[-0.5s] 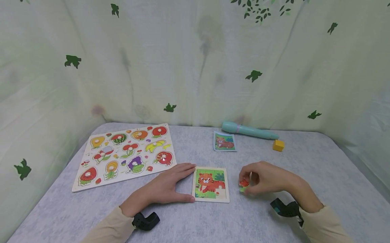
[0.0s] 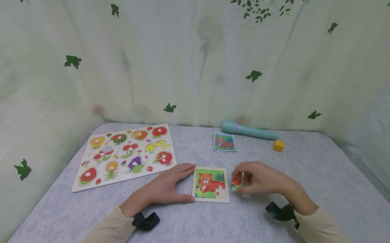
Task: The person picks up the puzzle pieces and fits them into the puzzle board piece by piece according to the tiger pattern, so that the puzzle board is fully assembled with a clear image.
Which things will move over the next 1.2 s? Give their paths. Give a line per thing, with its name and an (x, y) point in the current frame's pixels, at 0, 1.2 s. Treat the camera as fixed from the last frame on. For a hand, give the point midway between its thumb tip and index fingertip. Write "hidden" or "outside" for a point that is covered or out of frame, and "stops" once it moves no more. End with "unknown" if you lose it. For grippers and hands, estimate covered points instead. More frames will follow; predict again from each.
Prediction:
orange and green jigsaw piece: (236, 184) (222, 192)
right hand: (229, 186) (213, 195)

